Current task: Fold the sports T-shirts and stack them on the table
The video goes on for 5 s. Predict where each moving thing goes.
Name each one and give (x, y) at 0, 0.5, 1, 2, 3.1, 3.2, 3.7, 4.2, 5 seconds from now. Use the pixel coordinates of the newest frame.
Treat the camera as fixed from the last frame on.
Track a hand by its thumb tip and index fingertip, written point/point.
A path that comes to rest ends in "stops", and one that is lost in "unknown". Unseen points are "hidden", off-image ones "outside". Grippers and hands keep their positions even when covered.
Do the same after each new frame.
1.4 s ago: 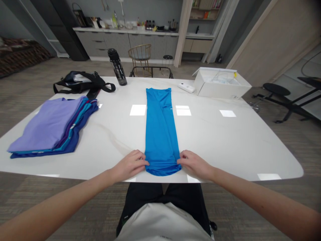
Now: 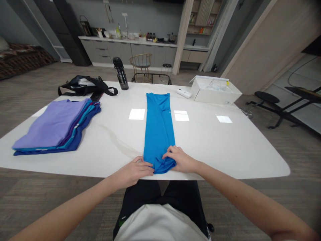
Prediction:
bright blue sports T-shirt: (160, 131) (159, 131) (159, 125) (159, 104) stops
left hand: (141, 172)/(154, 176) (142, 168)/(147, 168) (144, 151)/(147, 151) (151, 89)/(150, 92) (150, 89)/(151, 88) (149, 90)/(149, 89) (159, 97)/(157, 94) (159, 97)/(157, 93) (159, 103)/(159, 100)
right hand: (168, 169)/(163, 159) (172, 167)/(169, 166) (175, 150)/(173, 150) (165, 91)/(166, 94) (167, 92)/(168, 94) (168, 93)/(169, 94) (160, 97)/(163, 94) (161, 96)/(165, 94) (161, 101)/(161, 98)

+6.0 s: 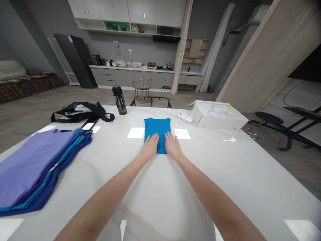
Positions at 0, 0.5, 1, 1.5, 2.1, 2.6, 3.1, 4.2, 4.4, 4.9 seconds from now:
bright blue sports T-shirt: (158, 133) (158, 133) (158, 133) (158, 133) (158, 136) (159, 156) (159, 171) (159, 171) (161, 169) (210, 182)
left hand: (156, 144)/(158, 137) (160, 153)/(156, 144) (155, 159)/(149, 148) (150, 171)/(149, 159) (145, 152)/(149, 150) (139, 184)/(146, 184) (144, 156)/(140, 149) (155, 142)/(152, 141) (158, 138)/(157, 137) (209, 152)/(208, 150)
right hand: (165, 141)/(165, 134) (161, 149)/(164, 141) (164, 155)/(170, 145) (168, 166)/(174, 156) (171, 152)/(169, 150) (178, 184)/(175, 186) (177, 157)/(180, 152) (171, 146)/(172, 145) (178, 145)/(177, 144) (247, 170)/(240, 165)

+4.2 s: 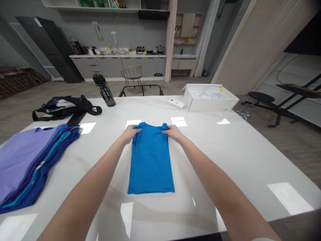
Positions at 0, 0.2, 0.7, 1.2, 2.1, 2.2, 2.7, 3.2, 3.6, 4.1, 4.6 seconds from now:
bright blue sports T-shirt: (151, 157) (152, 155) (198, 163) (249, 169) (226, 142) (227, 141) (229, 139) stops
lavender printed sports T-shirt: (21, 159) (21, 159) (21, 159) (21, 159) (21, 159) (21, 159) (21, 159) (21, 159) (21, 159) (21, 159) outside
left hand: (145, 130)/(142, 129) (146, 125)/(146, 125) (193, 133)/(193, 131) (245, 137)/(243, 135) (220, 130)/(217, 125) (223, 131)/(219, 124) (245, 158)/(239, 145) (253, 190)/(248, 179) (172, 173)/(176, 168) (48, 163)/(51, 155) (19, 166)/(25, 166)
right hand: (162, 132)/(163, 132) (167, 131)/(167, 130) (231, 146)/(225, 142) (284, 151)/(278, 148) (225, 127)/(225, 123) (231, 128)/(232, 124) (244, 149)/(242, 141) (264, 170)/(264, 163) (182, 160)/(180, 155) (89, 158)/(88, 158) (43, 155)/(32, 147)

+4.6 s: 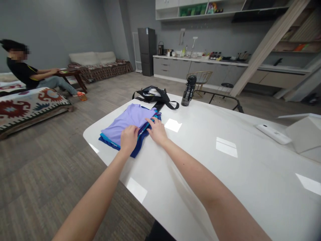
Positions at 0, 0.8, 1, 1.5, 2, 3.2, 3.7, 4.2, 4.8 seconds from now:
lavender printed sports T-shirt: (127, 122) (247, 179) (259, 183) (278, 199) (306, 214) outside outside (319, 230) outside
left hand: (139, 129)/(139, 130) (201, 158)/(201, 147) (214, 162)/(215, 158) (253, 195)/(259, 197) (228, 173)/(228, 171) (270, 206)/(268, 194) (262, 202)/(262, 198) outside/(273, 204) (282, 216)/(279, 217)
right hand: (149, 128)/(146, 119) (296, 201)/(284, 198) (302, 207)/(300, 213) (278, 220)/(278, 197) outside/(304, 207) (278, 226)/(265, 201) (301, 210)/(288, 210) outside/(317, 214) outside

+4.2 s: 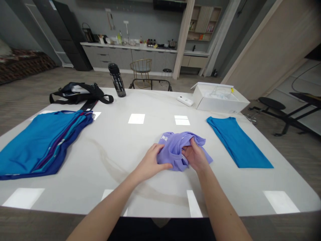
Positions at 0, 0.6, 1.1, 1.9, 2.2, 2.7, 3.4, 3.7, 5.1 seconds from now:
lavender printed sports T-shirt: (178, 149) (178, 150) (166, 156) (167, 150) (162, 140) (161, 150) (162, 145) (162, 146) (160, 136)
left hand: (172, 167)/(167, 147) (165, 152)/(166, 154) (152, 140)/(156, 138) (108, 99)/(118, 100) (143, 106)/(139, 97) (145, 134)/(142, 127) (136, 123)/(135, 119) (149, 120)/(147, 116) (155, 167)/(156, 162)
right hand: (191, 137)/(184, 141) (195, 140)/(187, 141) (174, 150)/(171, 145) (222, 114)/(216, 112) (188, 107)/(189, 103) (177, 140)/(178, 136) (200, 125)/(199, 123) (171, 120)/(174, 119) (172, 169)/(171, 164)

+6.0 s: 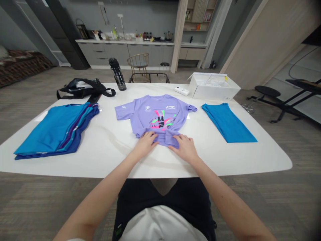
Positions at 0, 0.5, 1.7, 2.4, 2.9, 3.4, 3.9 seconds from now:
lavender printed sports T-shirt: (160, 120) (159, 119) (161, 130) (162, 134) (162, 134) (161, 127) (161, 121)
left hand: (158, 143)/(160, 137) (152, 138)/(155, 136) (116, 162)/(121, 159) (138, 145)/(140, 140) (134, 113)/(134, 111) (129, 103)/(126, 103) (127, 96)/(123, 97)
right hand: (169, 146)/(173, 138) (177, 137)/(176, 138) (219, 164)/(217, 162) (192, 142)/(191, 139) (196, 107)/(195, 109) (186, 108)/(189, 108) (189, 99)/(191, 99)

